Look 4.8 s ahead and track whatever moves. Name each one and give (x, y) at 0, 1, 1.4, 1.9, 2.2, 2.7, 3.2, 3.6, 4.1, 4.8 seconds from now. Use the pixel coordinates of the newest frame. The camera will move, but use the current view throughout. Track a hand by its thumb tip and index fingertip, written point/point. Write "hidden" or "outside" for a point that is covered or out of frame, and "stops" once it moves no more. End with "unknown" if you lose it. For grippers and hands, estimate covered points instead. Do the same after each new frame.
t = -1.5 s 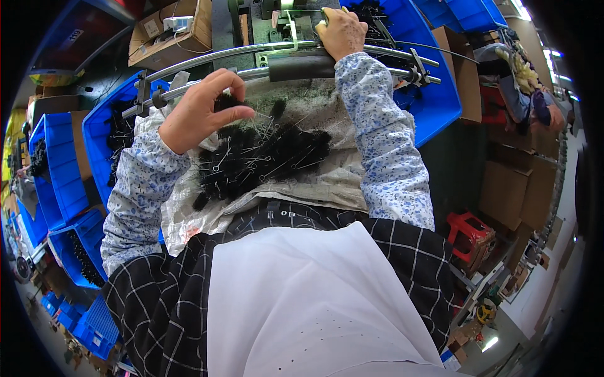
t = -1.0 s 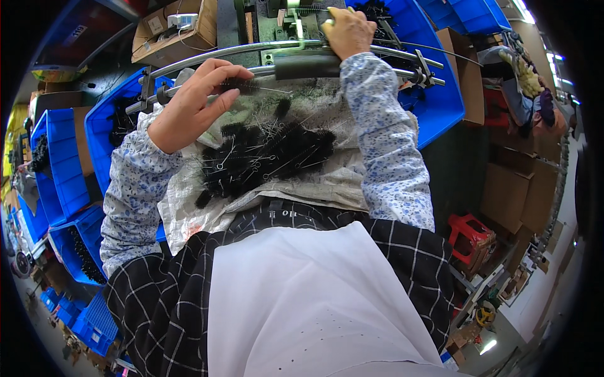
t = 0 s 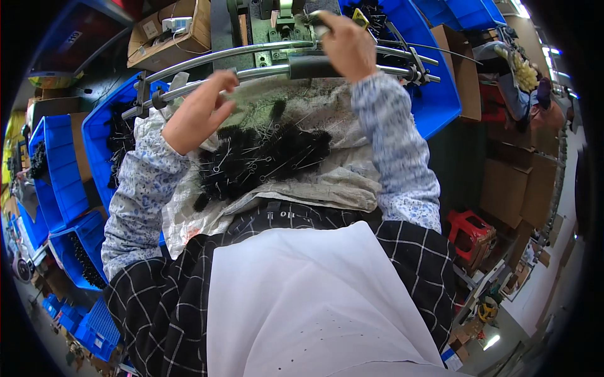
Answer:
sliding metal carriage with black grip: (318, 67) (318, 67) (295, 68) (312, 65) (327, 63) (319, 64) (319, 64) (319, 64) (284, 67) (327, 63)
black wire-stem brush: (307, 19) (313, 8) (298, 12) (314, 11) (322, 9) hidden hidden hidden hidden hidden
black wire-stem brush: hidden (224, 103) (226, 95) (217, 89) (236, 83) (259, 60) (312, 11) (312, 8) (287, 12) (322, 8)
black wire-stem brush: hidden hidden hidden hidden hidden hidden (246, 135) (235, 127) (236, 92) (252, 94)
left hand: (233, 108)/(237, 85) (221, 112)/(225, 94) (227, 107)/(230, 84) (208, 100)/(217, 81) (229, 93)/(237, 76) (262, 74)/(258, 50) (246, 145)/(241, 122) (241, 133)/(239, 110) (243, 104)/(248, 86) (241, 105)/(248, 84)
right hand: (314, 36)/(312, 25) (323, 14)/(325, 5) (312, 22)/(317, 7) (323, 21)/(327, 9) (345, 10)/(344, 9) (279, 64)/(274, 54) (328, 14)/(325, 5) (325, 8)/(328, 4) (303, 19)/(308, 7) (346, 11)/(348, 7)

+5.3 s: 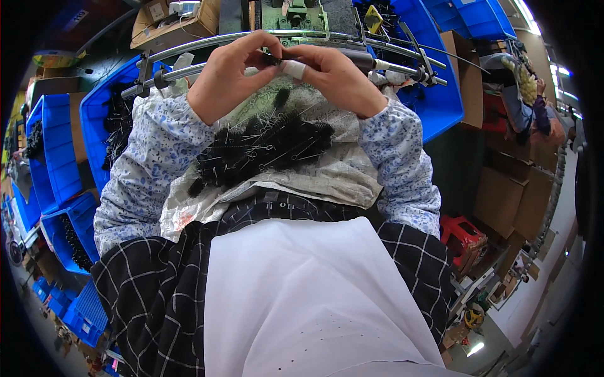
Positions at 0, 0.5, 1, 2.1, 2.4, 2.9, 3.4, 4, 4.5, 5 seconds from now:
sliding metal carriage with black grip: (340, 58) (340, 58) (340, 58) (331, 54) (333, 55) (333, 55) (333, 55) (325, 55) (283, 53) (333, 56)
black wire-stem brush: (270, 58) (328, 5) (327, 1) outside hidden hidden hidden hidden hidden hidden
black wire-stem brush: hidden hidden (268, 106) (254, 70) (290, 76) (290, 36) (323, 1) (325, 2) (292, 1) (334, 0)
black wire-stem brush: (281, 98) (281, 98) (281, 98) (281, 98) (281, 98) (281, 98) (284, 93) (292, 91) (252, 67) (256, 62)
left hand: (275, 70)/(273, 46) (276, 142)/(281, 125) (270, 115)/(274, 98) (247, 78)/(254, 56) (278, 83)/(285, 65) (270, 57)/(273, 40) (283, 102)/(286, 83) (290, 103)/(292, 84) (262, 78)/(266, 60) (257, 73)/(262, 52)
right hand: (291, 63)/(284, 53) (337, 8)/(337, 1) (334, 6)/outside (351, 7)/(354, 4) (384, 5)/(385, 4) (314, 34)/(306, 23) (338, 8)/outside (343, 13)/(351, 0) (304, 10)/(311, 1) (358, 8)/(363, 2)

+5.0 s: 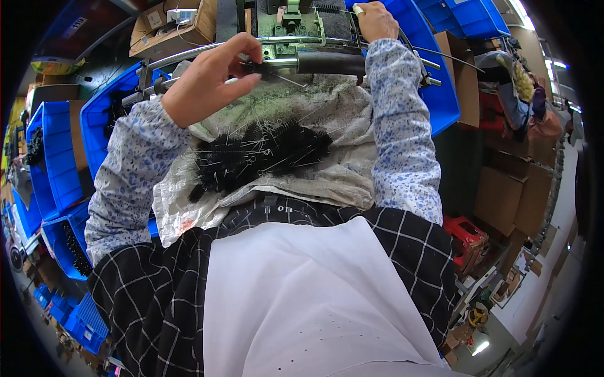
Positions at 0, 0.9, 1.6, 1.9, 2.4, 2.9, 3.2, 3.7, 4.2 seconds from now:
sliding metal carriage with black grip: (330, 62) (327, 63) (327, 63) (327, 63) (283, 61) (333, 63) stops
black wire-stem brush: (255, 70) (332, 9) (325, 10) (327, 7) (292, 8) (332, 8) hidden hidden hidden
black wire-stem brush: hidden hidden hidden (285, 104) (277, 87) (264, 74) (292, 80) (336, 23) (322, 10)
left hand: (256, 80)/(261, 60) (291, 142)/(296, 114) (298, 123)/(298, 97) (292, 119)/(293, 100) (281, 97)/(284, 83) (258, 84)/(269, 66) (284, 87)/(293, 70) (298, 99)/(305, 69) (284, 142)/(293, 131)
right hand: (354, 14)/(359, 9) (342, 16)/(341, 4) (336, 16)/(333, 6) (339, 17)/(347, 4) (305, 18)/(312, 10) (348, 16)/(352, 9) (384, 13)/(386, 9) (343, 32)/(342, 22) (335, 15)/(332, 5)

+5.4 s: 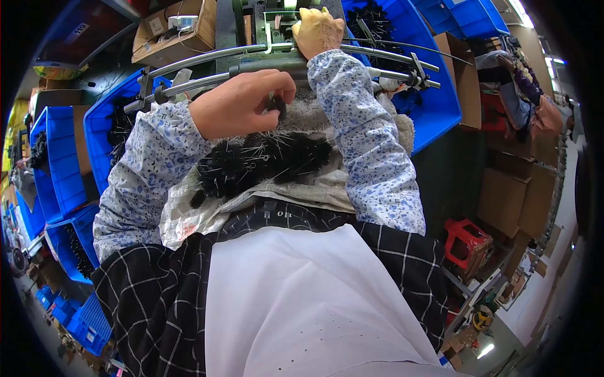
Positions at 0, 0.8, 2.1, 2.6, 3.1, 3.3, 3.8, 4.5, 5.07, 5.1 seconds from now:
sliding metal carriage with black grip: (275, 70) (323, 71) (323, 71) (282, 71) (322, 68) (327, 68) (319, 69) stops
black wire-stem brush: (277, 105) (290, 84) (319, 13) (289, 17) (322, 13) (328, 14) hidden hidden hidden hidden
black wire-stem brush: hidden hidden hidden hidden (293, 142) (281, 128) (273, 118) (320, 17) (314, 14) (315, 14)
left hand: (272, 116)/(284, 98) (289, 94)/(292, 80) (293, 165)/(302, 148) (284, 168)/(297, 154) (287, 149)/(301, 131) (275, 139)/(297, 120) (287, 129)/(295, 105) (292, 123)/(280, 109) (293, 133)/(295, 111) (293, 133)/(296, 112)
right hand: (296, 24)/(302, 15) (381, 18)/(383, 9) (332, 21)/(338, 9) (302, 24)/(308, 16) (335, 25)/(340, 11) (348, 15)/(351, 17) (289, 99)/(287, 79) (333, 21)/(327, 12) (319, 16)/(318, 12) (318, 16)/(317, 12)

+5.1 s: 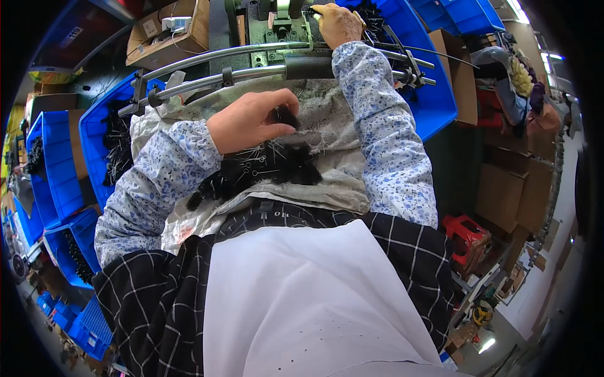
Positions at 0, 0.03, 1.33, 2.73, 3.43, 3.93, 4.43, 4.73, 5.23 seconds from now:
sliding metal carriage with black grip: (314, 67) (314, 67) (314, 68) (313, 66) (313, 66) (295, 68) (293, 67) (315, 68) (322, 68)
black wire-stem brush: (284, 118) (285, 118) (262, 96) (314, 15) (310, 9) (299, 15) (297, 14) (317, 11) (319, 10)
black wire-stem brush: hidden hidden hidden hidden (289, 159) (274, 116) (278, 126) (276, 121) (270, 101)
left hand: (290, 132)/(292, 110) (290, 133)/(293, 112) (260, 106)/(271, 91) (312, 178)/(316, 165) (281, 171)/(281, 158) (275, 128)/(275, 109) (282, 140)/(287, 124) (278, 135)/(285, 119) (284, 120)/(286, 105)
right hand: (315, 14)/(314, 10) (314, 15)/(313, 10) (333, 21)/(336, 13) (327, 20)/(323, 9) (324, 17)/(324, 5) (313, 23)/(319, 8) (313, 23)/(318, 9) (331, 25)/(336, 10) (336, 27)/(354, 7)

